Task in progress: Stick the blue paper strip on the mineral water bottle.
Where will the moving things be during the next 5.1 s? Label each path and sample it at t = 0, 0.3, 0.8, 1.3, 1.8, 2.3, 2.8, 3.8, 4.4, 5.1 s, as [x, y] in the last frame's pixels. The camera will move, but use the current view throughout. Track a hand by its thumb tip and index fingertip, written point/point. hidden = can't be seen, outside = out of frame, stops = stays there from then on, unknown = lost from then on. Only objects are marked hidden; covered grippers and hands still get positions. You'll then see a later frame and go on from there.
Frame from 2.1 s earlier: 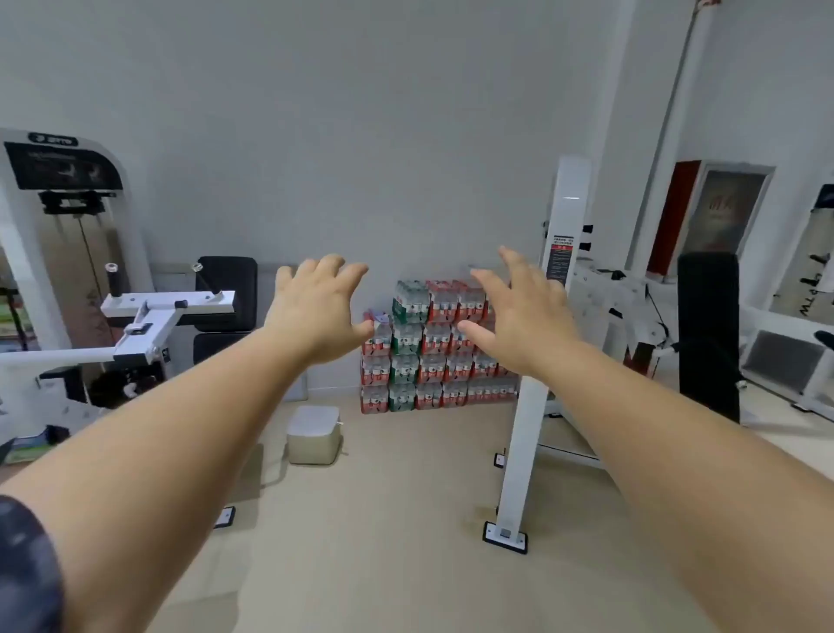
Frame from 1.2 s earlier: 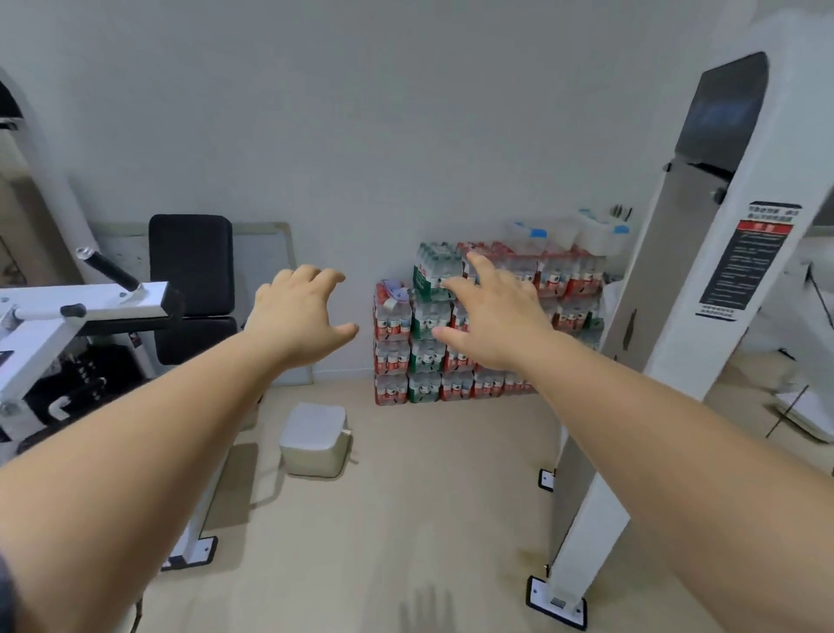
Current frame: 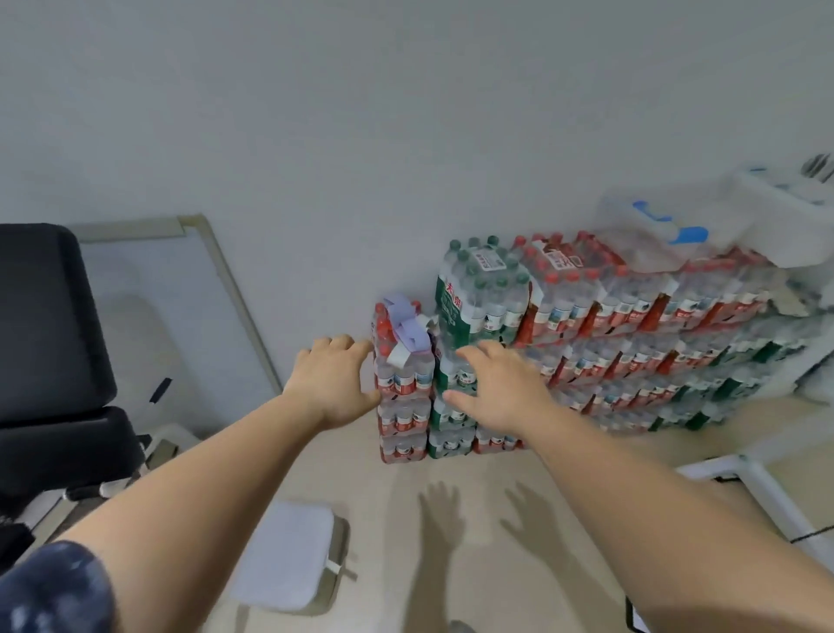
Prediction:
blue paper strip: [407, 325] [407, 325] [407, 325] [407, 325] [401, 330] [395, 290] [401, 256] [579, 252] [573, 270] [575, 258]
left hand: [382, 386]/[371, 343] [396, 342]/[384, 315] [393, 323]/[389, 314] [400, 342]/[405, 323] [396, 356]/[397, 338] [395, 293]/[399, 289] [407, 220]/[401, 229] [579, 218]/[578, 224] [562, 230]/[562, 232] [537, 230]/[539, 226]
right hand: [444, 390]/[461, 347] [443, 342]/[453, 317] [418, 313]/[430, 303] [420, 342]/[421, 337] [416, 344]/[421, 348] [404, 296]/[407, 296] [414, 210]/[414, 211] [590, 220]/[589, 222] [571, 229]/[571, 231] [558, 225]/[556, 219]

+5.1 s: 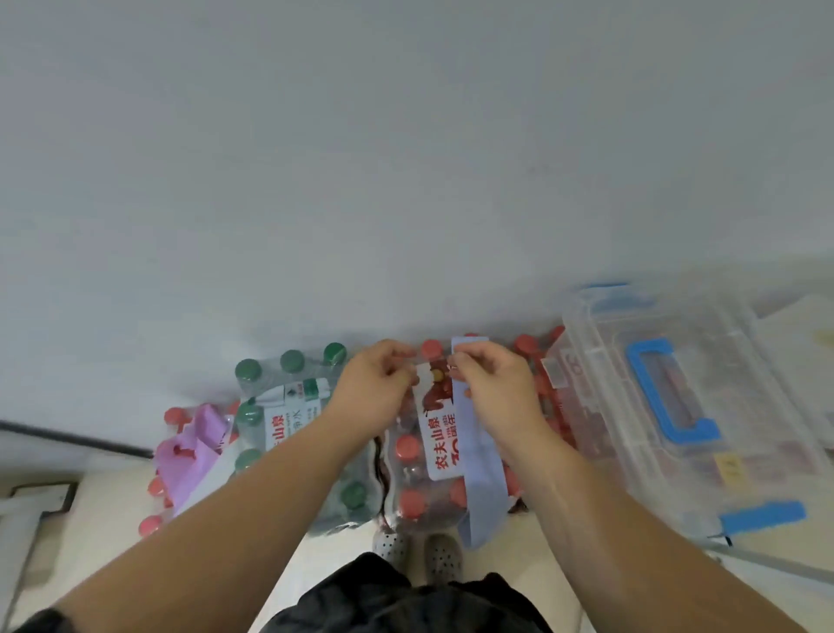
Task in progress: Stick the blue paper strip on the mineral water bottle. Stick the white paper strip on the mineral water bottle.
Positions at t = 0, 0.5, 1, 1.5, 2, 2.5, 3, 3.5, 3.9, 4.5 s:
blue paper strip: [480, 448] [475, 416] stops
white paper strip: [215, 478] [215, 478] [198, 496] [241, 491] [234, 493] [219, 496] [100, 489] [177, 456] [362, 477] [417, 442]
left hand: [407, 370]/[416, 355] [192, 452]/[194, 454] [124, 519]/[131, 522] [158, 538]/[149, 539] [147, 563]/[151, 563] [135, 558]/[122, 558] [17, 485]/[8, 459] [107, 419]/[105, 405] [331, 393]/[333, 386] [409, 359]/[415, 361]
right hand: [459, 356]/[450, 355] [233, 426]/[232, 434] [146, 493]/[151, 493] [184, 536]/[200, 510] [190, 546]/[191, 520] [186, 544]/[189, 518] [70, 475]/[73, 463] [153, 479]/[154, 487] [380, 512]/[380, 480] [429, 492]/[424, 446]

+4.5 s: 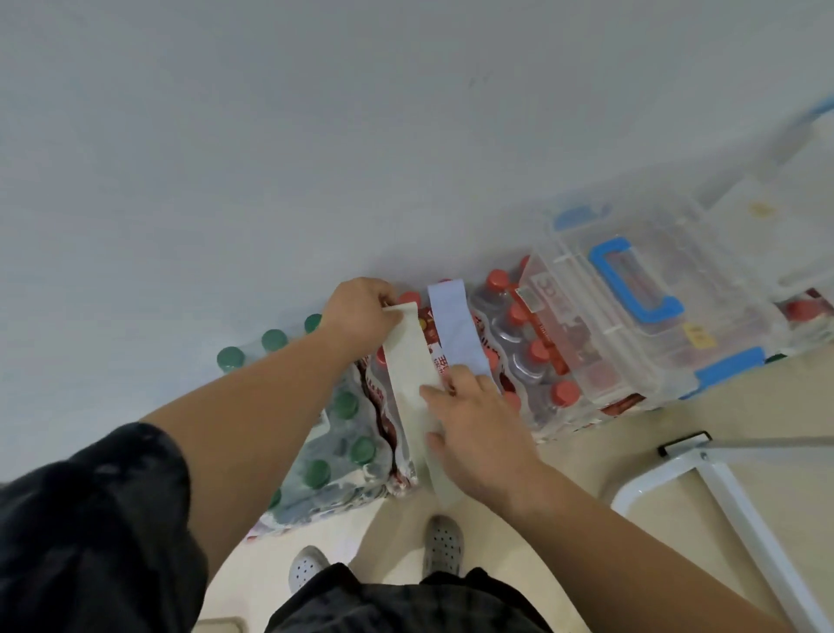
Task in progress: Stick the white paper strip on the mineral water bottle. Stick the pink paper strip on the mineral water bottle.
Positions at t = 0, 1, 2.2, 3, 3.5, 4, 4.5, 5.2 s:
white paper strip: [414, 389] [412, 367] stops
pink paper strip: [238, 463] [238, 463] [231, 487] [179, 499] [68, 506] [113, 525] [196, 612] outside
left hand: [391, 313]/[397, 314] [261, 417]/[249, 388] [164, 473]/[185, 439] [104, 482]/[79, 494] outside [18, 533]/[4, 545] [151, 617]/[177, 614] outside/[192, 620]
right hand: [435, 427]/[422, 388] [272, 430]/[270, 380] [183, 475]/[190, 437] [156, 462]/[167, 442] [19, 535]/[9, 491] [67, 513]/[49, 530] [225, 601]/[172, 540] [249, 620]/[264, 604]

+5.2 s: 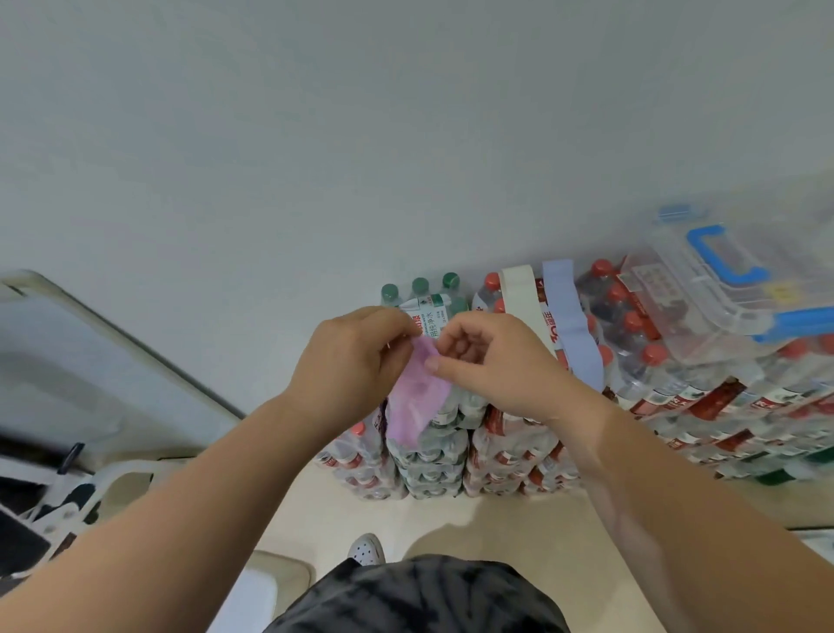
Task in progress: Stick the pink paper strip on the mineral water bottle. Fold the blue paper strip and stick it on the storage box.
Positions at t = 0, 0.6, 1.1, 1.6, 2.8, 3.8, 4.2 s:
white paper strip: [524, 303] [524, 303] [524, 303] [524, 303] [528, 333] stops
pink paper strip: [414, 392] [438, 379] [418, 368] [432, 351] [429, 332] stops
left hand: [402, 335]/[413, 338] [395, 332]/[398, 330] [405, 314]/[408, 319] [412, 283]/[410, 287] [517, 264]/[517, 265] [549, 258]/[547, 262] [564, 249]/[558, 249]
right hand: [432, 362]/[440, 357] [431, 344]/[421, 310] [420, 321]/[426, 327] [435, 284]/[430, 281] [566, 273]/[567, 279] [571, 255]/[570, 260] [587, 238]/[588, 240]

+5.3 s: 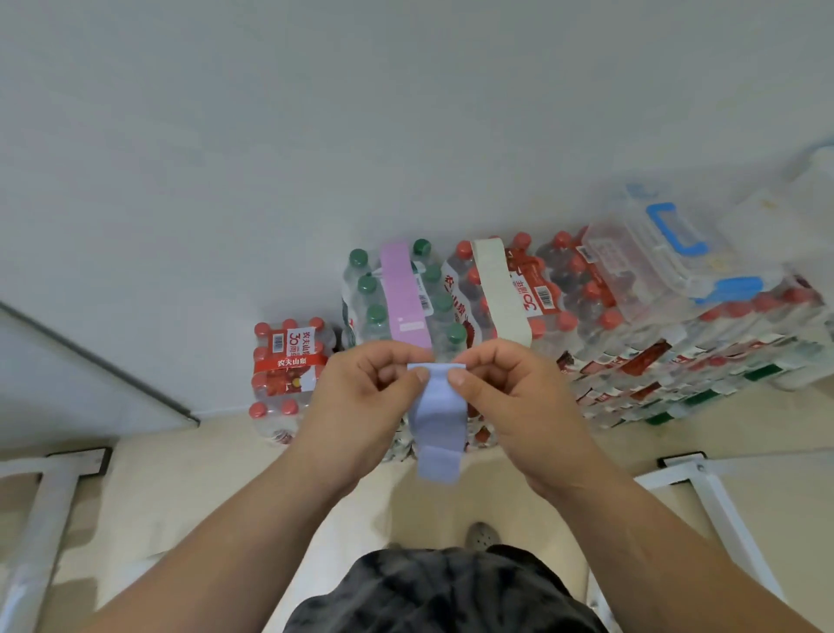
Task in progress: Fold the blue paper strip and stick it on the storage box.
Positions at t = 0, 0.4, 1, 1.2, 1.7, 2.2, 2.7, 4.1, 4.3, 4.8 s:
blue paper strip: [439, 418] [401, 445] [402, 435] [399, 453] [404, 453] [412, 460] [400, 443] [614, 374] [627, 363] [662, 369]
left hand: [421, 368]/[433, 363] [393, 399]/[396, 389] [390, 397]/[398, 390] [390, 406]/[400, 400] [391, 410]/[401, 405] [390, 405]/[398, 398] [386, 413]/[402, 407] [597, 346]/[614, 332] [623, 335]/[629, 324] [644, 330]/[656, 313]
right hand: [450, 373]/[451, 373] [417, 396]/[413, 398] [415, 397]/[409, 402] [412, 403]/[406, 402] [416, 411]/[405, 413] [409, 406]/[408, 403] [419, 410]/[410, 406] [612, 346]/[625, 330] [627, 337]/[639, 326] [664, 319]/[680, 313]

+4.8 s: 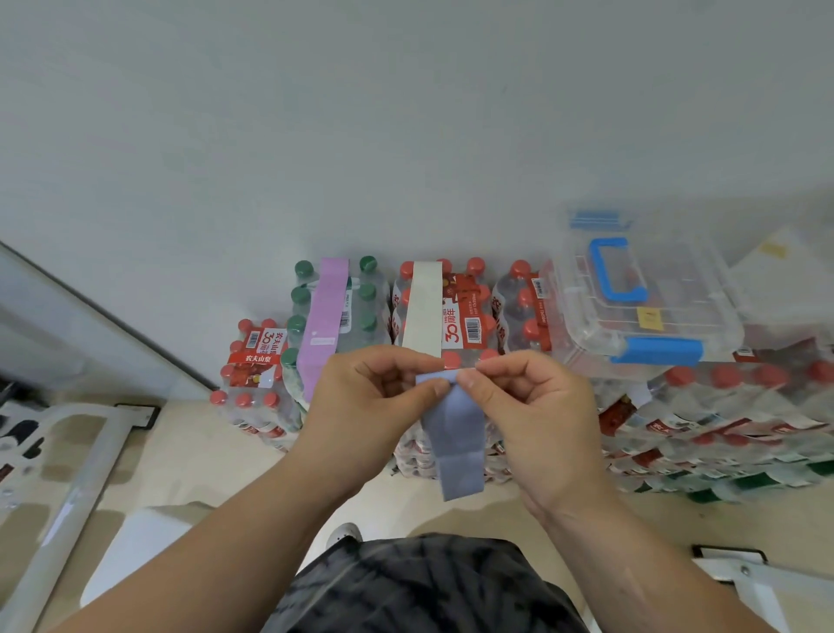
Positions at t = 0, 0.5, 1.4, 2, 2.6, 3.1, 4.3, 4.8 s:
blue paper strip: [456, 431] [453, 440] [455, 445] [474, 420] [479, 410] [489, 415] [479, 404] [480, 392]
left hand: [441, 382]/[446, 365] [454, 392]/[464, 375] [460, 386]/[464, 357] [480, 380]/[482, 364] [485, 373]/[494, 355] [484, 362]/[498, 349] [464, 351]/[468, 340] [467, 356]/[471, 344]
right hand: [462, 373]/[470, 369] [477, 385]/[488, 368] [487, 378]/[491, 375] [495, 369]/[498, 371] [505, 365]/[506, 365] [503, 360]/[505, 366] [492, 370]/[481, 362] [485, 377]/[495, 386]

